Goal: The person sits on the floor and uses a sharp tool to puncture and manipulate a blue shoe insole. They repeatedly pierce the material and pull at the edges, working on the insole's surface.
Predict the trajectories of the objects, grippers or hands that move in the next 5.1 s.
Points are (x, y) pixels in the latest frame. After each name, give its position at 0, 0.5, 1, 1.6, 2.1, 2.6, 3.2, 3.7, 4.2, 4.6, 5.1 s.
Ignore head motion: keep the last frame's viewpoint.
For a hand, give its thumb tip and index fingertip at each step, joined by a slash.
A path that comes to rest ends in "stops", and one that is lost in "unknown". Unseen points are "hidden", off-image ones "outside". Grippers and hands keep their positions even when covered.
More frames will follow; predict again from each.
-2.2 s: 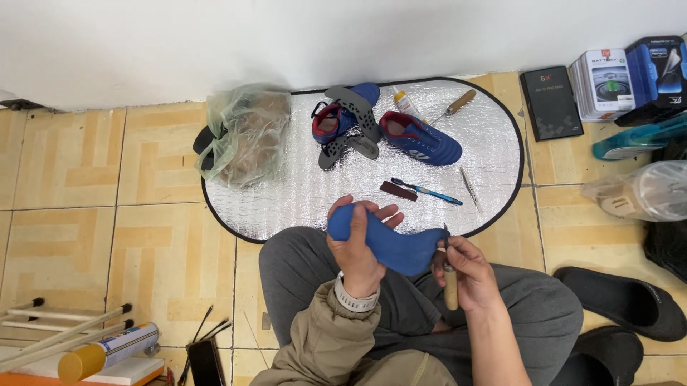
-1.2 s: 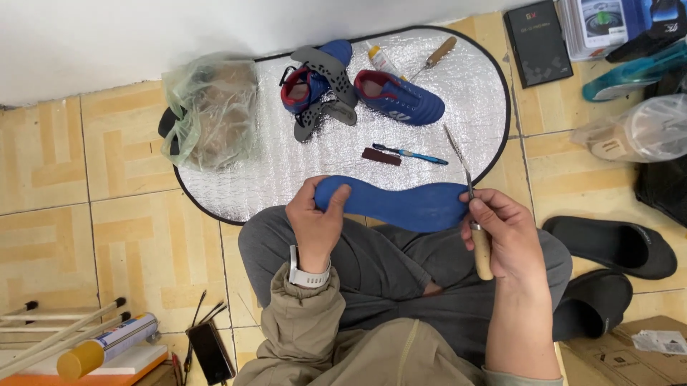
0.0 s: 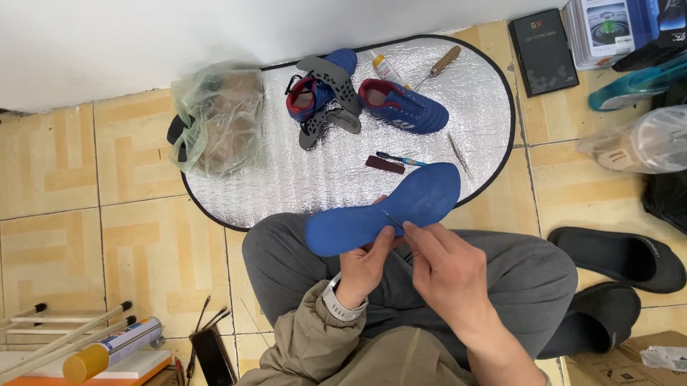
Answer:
blue shoe insole: (386, 216) (388, 219) (391, 220) (395, 220) (399, 226) (398, 222) stops
left hand: (391, 234)/(386, 206) (391, 237)/(393, 223) (391, 238)/(397, 242) (391, 239)/(400, 245) (396, 246)/(403, 248) (394, 242)/(400, 243) (396, 241)/(399, 226) (396, 240)/(401, 235) (395, 238)/(402, 238) (395, 240)/(391, 215) (395, 240)/(392, 217)
right hand: (417, 240)/(409, 226) (415, 243)/(401, 224) (410, 247)/(398, 230) (408, 249)/(397, 232) (416, 255)/(406, 237) (416, 252)/(400, 235) (414, 250)/(402, 236) (412, 252)/(401, 236) (413, 248)/(400, 232) stops

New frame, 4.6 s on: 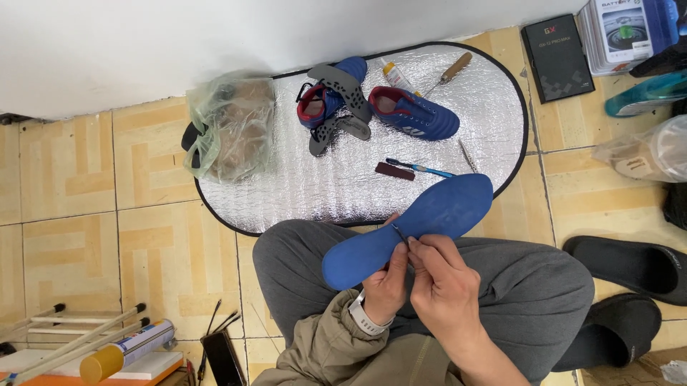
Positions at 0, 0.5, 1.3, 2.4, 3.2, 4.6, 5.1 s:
blue shoe insole: (408, 228) (409, 229) (410, 228) (412, 225) (412, 226) (415, 233) (412, 243)
wooden-handled awl: (416, 250) (417, 252) (417, 251) (420, 249) (417, 249) (464, 224) (465, 244)
left hand: (402, 248)/(398, 223) (403, 248)/(400, 225) (404, 247)/(404, 230) (406, 243)/(411, 227) (405, 244)/(409, 228) (414, 248)/(416, 257) (409, 251)/(409, 258)
right hand: (416, 254)/(412, 245) (416, 255)/(411, 245) (418, 255)/(411, 245) (418, 253)/(412, 241) (417, 252)/(411, 240) (436, 215)/(430, 231) (427, 235)/(424, 230)

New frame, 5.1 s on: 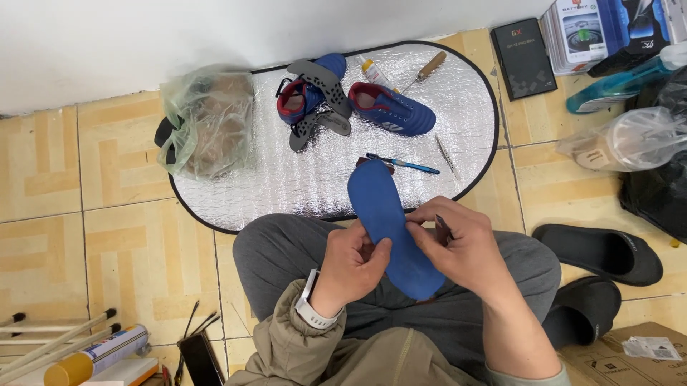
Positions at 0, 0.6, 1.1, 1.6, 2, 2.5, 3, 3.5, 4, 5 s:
blue shoe insole: (393, 231) (397, 231) (399, 222) (403, 228) (393, 224) (386, 229) (377, 215) (378, 207) stops
wooden-handled awl: (443, 229) (475, 206) (434, 233) (453, 205) (442, 219) (418, 228) (427, 235) (423, 245) (417, 245) (418, 251)
left hand: (390, 239)/(390, 245) (389, 235)/(387, 253) (394, 231)/(401, 226) (412, 240)/(406, 223) (401, 236)/(404, 216) (379, 225)/(413, 234) (400, 225)/(401, 219) (349, 193)/(393, 181) (348, 189)/(393, 185) (350, 196)/(397, 200)
right hand: (408, 222)/(404, 217) (453, 195)/(451, 212) (408, 224)/(402, 238) (432, 189)/(429, 226) (445, 213)/(441, 213) (418, 228)/(413, 223) (424, 244)/(421, 227) (424, 259)/(434, 237) (419, 257)/(422, 241) (420, 260)/(425, 250)

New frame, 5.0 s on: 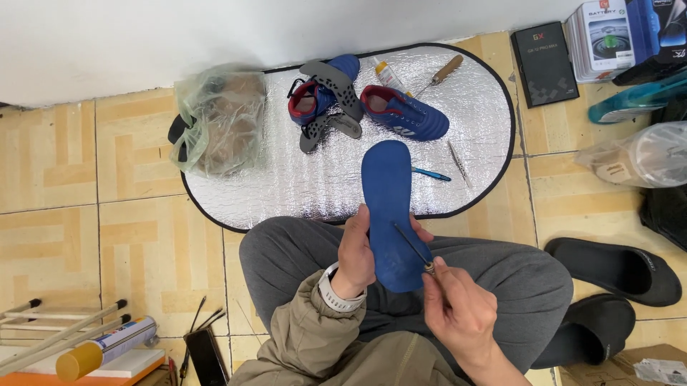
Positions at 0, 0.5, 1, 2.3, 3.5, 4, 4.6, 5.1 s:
blue shoe insole: (392, 217) (391, 217) (389, 216) (388, 218) (396, 262) (382, 277) (384, 274) (387, 274)
wooden-handled awl: (427, 265) (424, 268) (416, 272) (416, 267) (488, 210) (467, 226) (475, 221) (481, 220)
left hand: (359, 206)/(408, 212) (359, 207)/(409, 212) (358, 208)/(407, 214) (358, 212)/(400, 212) (385, 232)/(428, 242) (381, 231)/(434, 245) (385, 228)/(431, 252) (388, 229)/(434, 242)
right hand: (429, 275)/(434, 265) (428, 277)/(433, 269) (424, 277)/(429, 267) (420, 274)/(424, 261) (505, 206)/(491, 195) (481, 221)/(476, 211) (483, 226)/(473, 218) (489, 227)/(477, 220)

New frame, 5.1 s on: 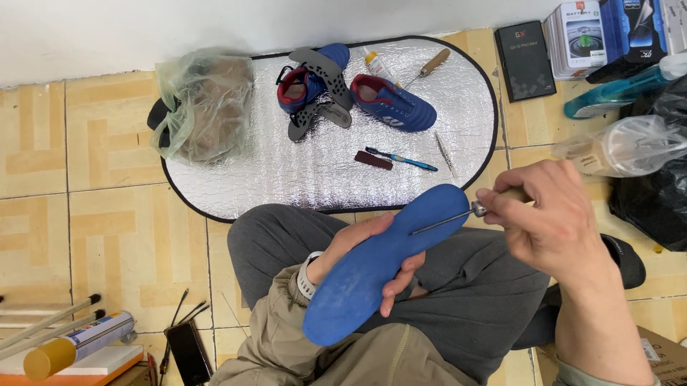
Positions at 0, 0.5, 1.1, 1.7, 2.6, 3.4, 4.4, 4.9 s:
blue shoe insole: (384, 262) (385, 259) (386, 252) stops
wooden-handled awl: (476, 209) (473, 211) (465, 219) (467, 217) (481, 203) (465, 220) (460, 225) (459, 225)
left hand: (386, 218)/(431, 230) (390, 214)/(430, 230) (390, 205)/(421, 237) (389, 204)/(425, 235) (391, 204)/(433, 226) stops

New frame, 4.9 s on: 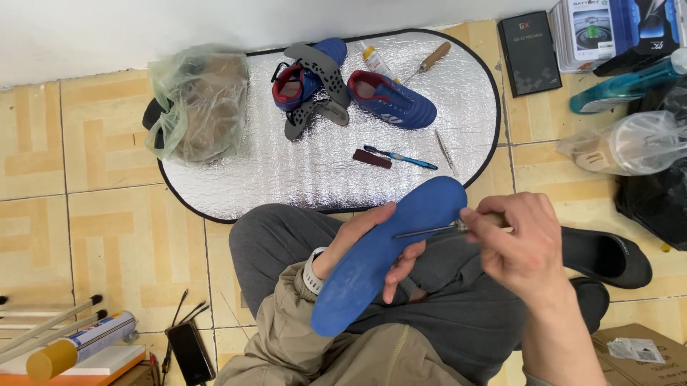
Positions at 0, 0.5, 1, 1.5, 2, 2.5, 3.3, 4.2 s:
wooden-handled awl: (458, 225) (461, 223) (458, 231) (488, 217) (492, 220) (489, 222) (474, 226) (483, 216)
right hand: (476, 219)/(470, 217) (474, 219)/(471, 217) (474, 226)/(471, 221) (503, 213)/(500, 204) (501, 218)/(498, 210) (489, 219)/(488, 213) (479, 219)/(481, 216) (476, 210)/(477, 220)

